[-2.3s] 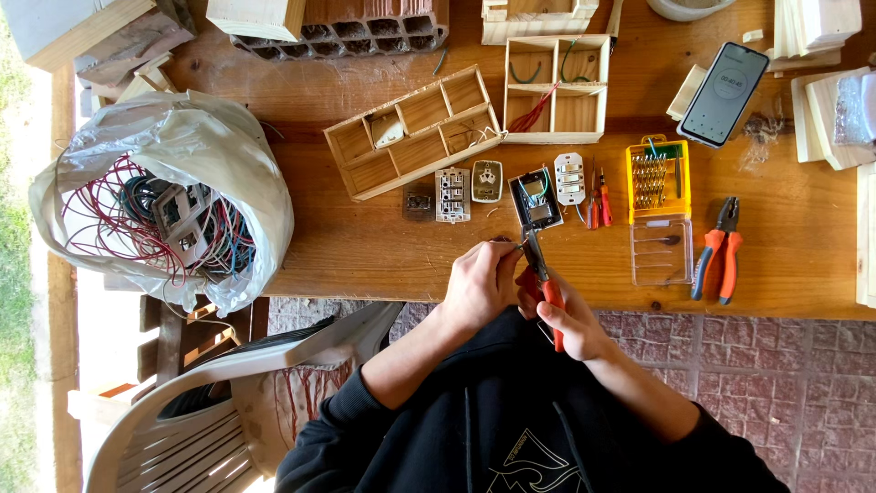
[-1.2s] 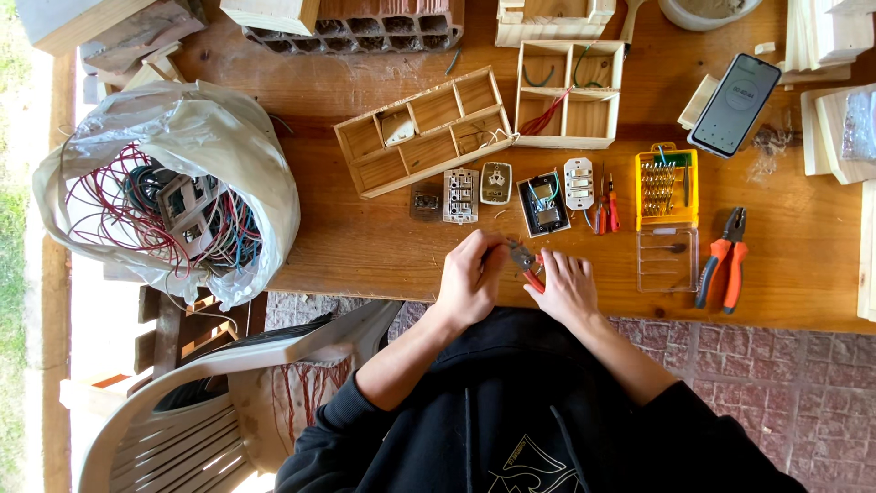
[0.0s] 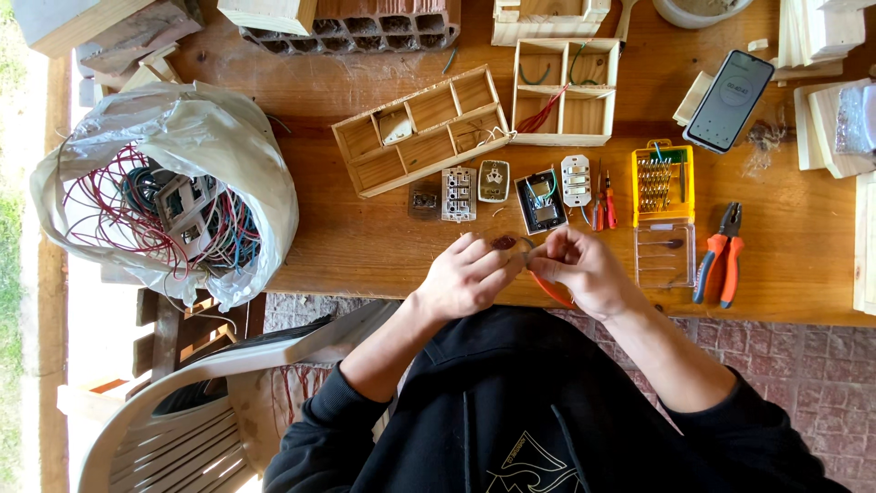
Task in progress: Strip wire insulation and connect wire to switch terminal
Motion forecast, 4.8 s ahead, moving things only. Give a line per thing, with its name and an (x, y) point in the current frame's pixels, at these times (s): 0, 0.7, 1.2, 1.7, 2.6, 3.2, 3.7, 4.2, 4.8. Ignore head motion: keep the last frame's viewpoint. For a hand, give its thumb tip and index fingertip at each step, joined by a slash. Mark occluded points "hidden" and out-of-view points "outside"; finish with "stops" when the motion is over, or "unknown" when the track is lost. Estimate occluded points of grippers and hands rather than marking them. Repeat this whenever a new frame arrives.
short blue wire: (527, 245) (510, 251) (529, 246) (524, 242) (503, 244) (487, 223) (478, 201) (467, 175) (498, 209)
left hand: (517, 265)/(520, 263) (517, 243)/(523, 249) (516, 257)/(518, 255) (522, 242)/(527, 238) (501, 248)/(493, 248) (470, 228)/(479, 227) (473, 199)/(473, 199) (485, 213)/(490, 215) (524, 248)/(528, 247)
right hand: (526, 265)/(545, 259) (537, 245)/(533, 251) (533, 258)/(539, 249) (529, 248)/(529, 242) (502, 242)/(508, 266) (492, 212)/(493, 245) (491, 208)/(484, 196) (505, 222)/(513, 219) (540, 256)/(548, 262)

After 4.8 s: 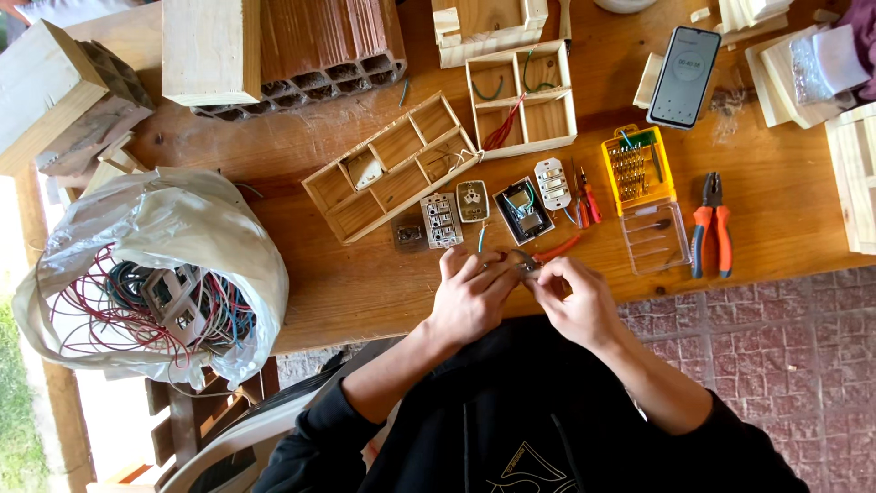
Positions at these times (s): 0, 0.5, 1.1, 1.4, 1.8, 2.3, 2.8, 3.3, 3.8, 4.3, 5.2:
short blue wire: (482, 241) (513, 259) (509, 321) (540, 286) (539, 281) (519, 272) (514, 292) (512, 291) (498, 271) (485, 232) (514, 232)
left hand: (516, 278)/(519, 275) (522, 282)/(535, 267) (537, 296)/(548, 309) (540, 293)/(539, 287) (528, 281)/(523, 280) (526, 286)/(516, 293) (509, 281)/(512, 278) (499, 272)/(504, 271) (489, 254)/(495, 258) (536, 260)/(531, 245) (508, 238)/(515, 239)
right hand: (533, 278)/(542, 283) (545, 260)/(560, 267) (553, 295)/(565, 308) (550, 284)/(577, 301) (551, 279)/(578, 287) (560, 264)/(566, 259) (540, 298)/(535, 289) (540, 299)/(537, 284) (534, 276)/(533, 270) (539, 245)/(539, 241) (545, 305)/(552, 248)

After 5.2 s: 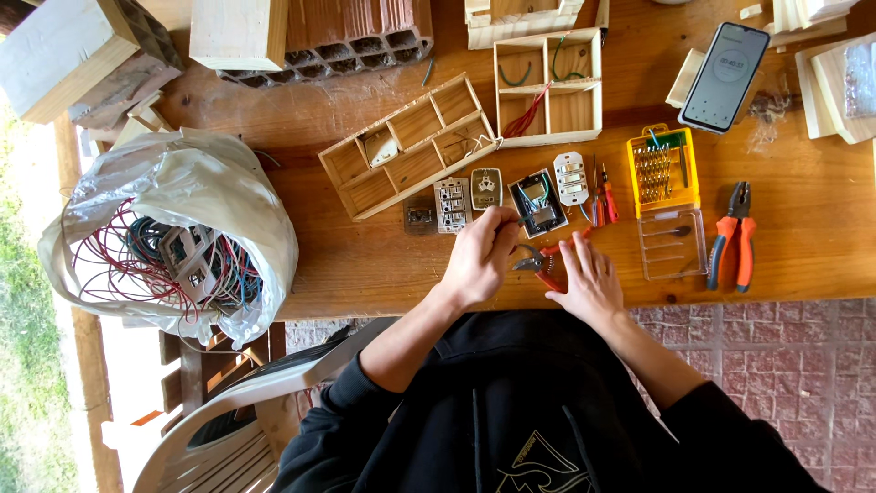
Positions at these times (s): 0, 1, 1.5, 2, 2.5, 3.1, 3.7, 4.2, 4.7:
red-handled wire cutters: (545, 266) (550, 267) (540, 259) (537, 259) (543, 256) (554, 249) (554, 261) (551, 258) (556, 265)
short blue wire: (520, 220) (518, 213) (517, 222) (503, 236) (489, 251) (497, 182) (527, 216) (529, 211) (504, 287)
left hand: (513, 226)/(521, 227) (511, 220)/(509, 224) (514, 225)/(516, 227) (504, 230)/(512, 221) (517, 228)/(521, 244) (515, 231)/(530, 217) (524, 217)/(515, 214) (523, 204)/(520, 231) (531, 228)/(535, 231)
right hand: (549, 299)/(563, 242) (528, 285)/(518, 274) (522, 274)/(516, 265) (518, 272)/(516, 265) (528, 282)/(530, 262) (539, 257)/(533, 258) (535, 278)/(536, 265) (534, 282)/(536, 266) (540, 294)/(534, 275)

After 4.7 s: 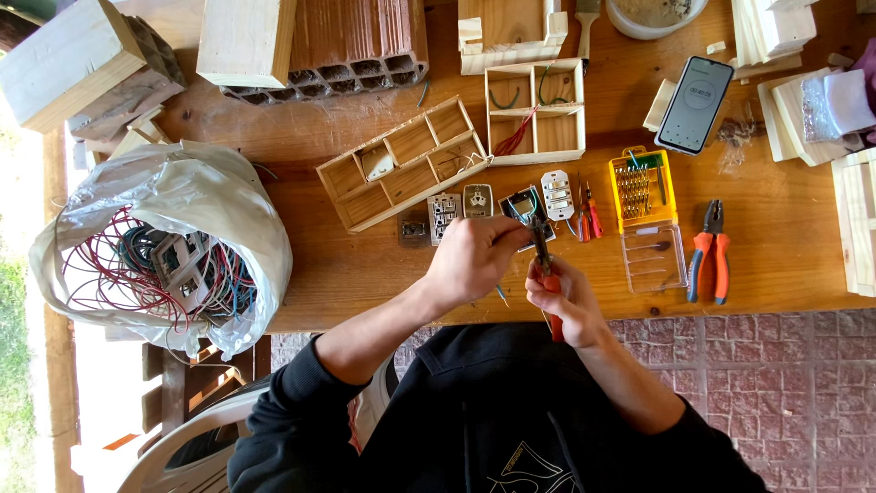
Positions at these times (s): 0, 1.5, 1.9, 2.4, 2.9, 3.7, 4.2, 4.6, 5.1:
red-handled wire cutters: (547, 273) (540, 325) (552, 302) (572, 298) (591, 268) (564, 268) stops
short blue wire: (500, 290) (483, 285) (479, 281) (482, 292) (478, 280) (525, 249) (532, 267) (540, 296) (542, 303)
left hand: (525, 234)/(529, 238) (517, 241)/(524, 249) (513, 233)/(520, 243) (520, 241)/(530, 252) (501, 236)/(511, 236) (511, 248)/(515, 250) (527, 270)/(529, 267) (530, 293)/(535, 291) (533, 300)/(534, 299)
right hand: (533, 300)/(527, 283) (532, 302)/(524, 274) (531, 301)/(526, 274) (540, 312)/(536, 278) (554, 284)/(561, 259) (549, 259)/(546, 242) (531, 276)/(536, 276) (546, 304)/(544, 301) (549, 310)/(541, 307)

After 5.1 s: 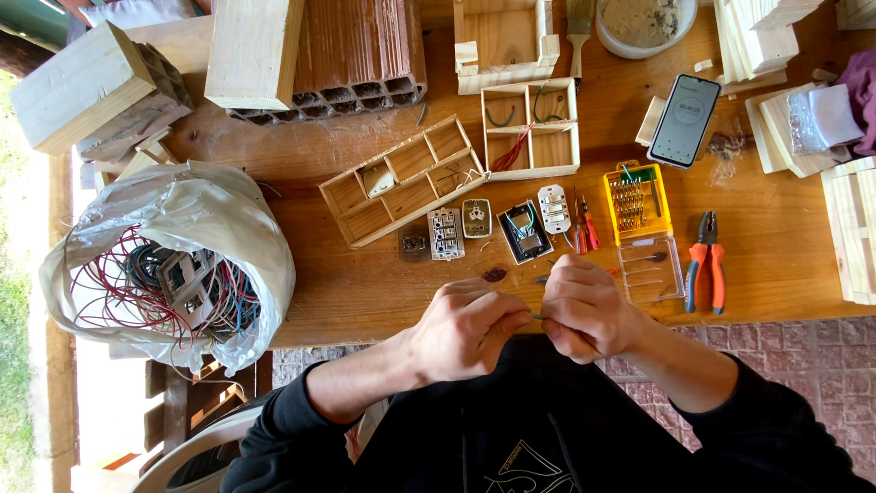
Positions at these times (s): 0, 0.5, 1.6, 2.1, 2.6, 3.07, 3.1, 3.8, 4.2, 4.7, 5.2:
red-handled wire cutters: (543, 281) (543, 281) (568, 286) (576, 303) (538, 312) (534, 308) (533, 308) (529, 309) (527, 305) stops
short blue wire: (537, 316) (542, 315) (514, 267) stops
left hand: (528, 314)/(529, 313) (533, 310)/(534, 311) (501, 273)/(502, 267) (500, 273)/(504, 271) (504, 269)/(505, 272) (511, 274)/(512, 276) (511, 274)/(513, 276) (510, 278)/(513, 276) (511, 276)/(515, 275) (510, 276)/(515, 275) (504, 277)/(511, 278)
right hand: (544, 323)/(537, 320) (550, 322)/(543, 323) (554, 326)/(581, 278) (571, 334)/(582, 308) (535, 341)/(514, 319) (534, 332)/(514, 314) (534, 332)/(514, 314) (529, 335)/(517, 310) (528, 332)/(522, 314) stops

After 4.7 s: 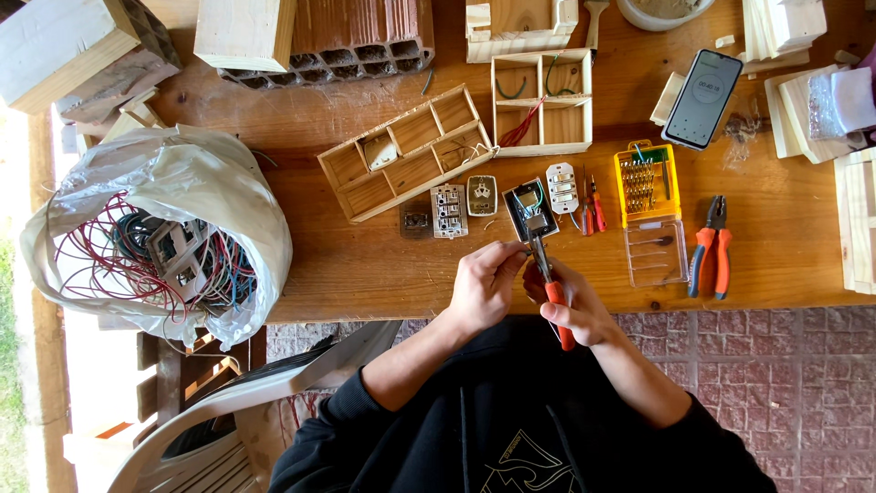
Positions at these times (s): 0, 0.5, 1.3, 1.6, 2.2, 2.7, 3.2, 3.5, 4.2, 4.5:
red-handled wire cutters: (550, 285) (548, 285) (548, 285) (545, 284) (543, 284) (547, 287) (547, 284) (542, 285) (527, 282) (530, 295)
short blue wire: (528, 245) (524, 249) (525, 252) (522, 252) (522, 255) (519, 256) (518, 254) (515, 254) (505, 246) (505, 254)
left hand: (521, 255)/(527, 254) (515, 256)/(522, 257) (517, 256)/(524, 259) (514, 257)/(522, 258) (514, 256)/(522, 262) (513, 255)/(524, 258) (512, 258)/(522, 260) (510, 253)/(519, 254) (503, 249)/(504, 251) (498, 261)/(501, 257)
right hand: (537, 312)/(530, 296) (535, 311)/(528, 299) (536, 311)/(520, 294) (533, 308)/(520, 294) (533, 311)/(522, 299) (542, 314)/(527, 296) (546, 307)/(521, 295) (535, 312)/(517, 298) (521, 302)/(502, 293) (526, 320)/(503, 306)

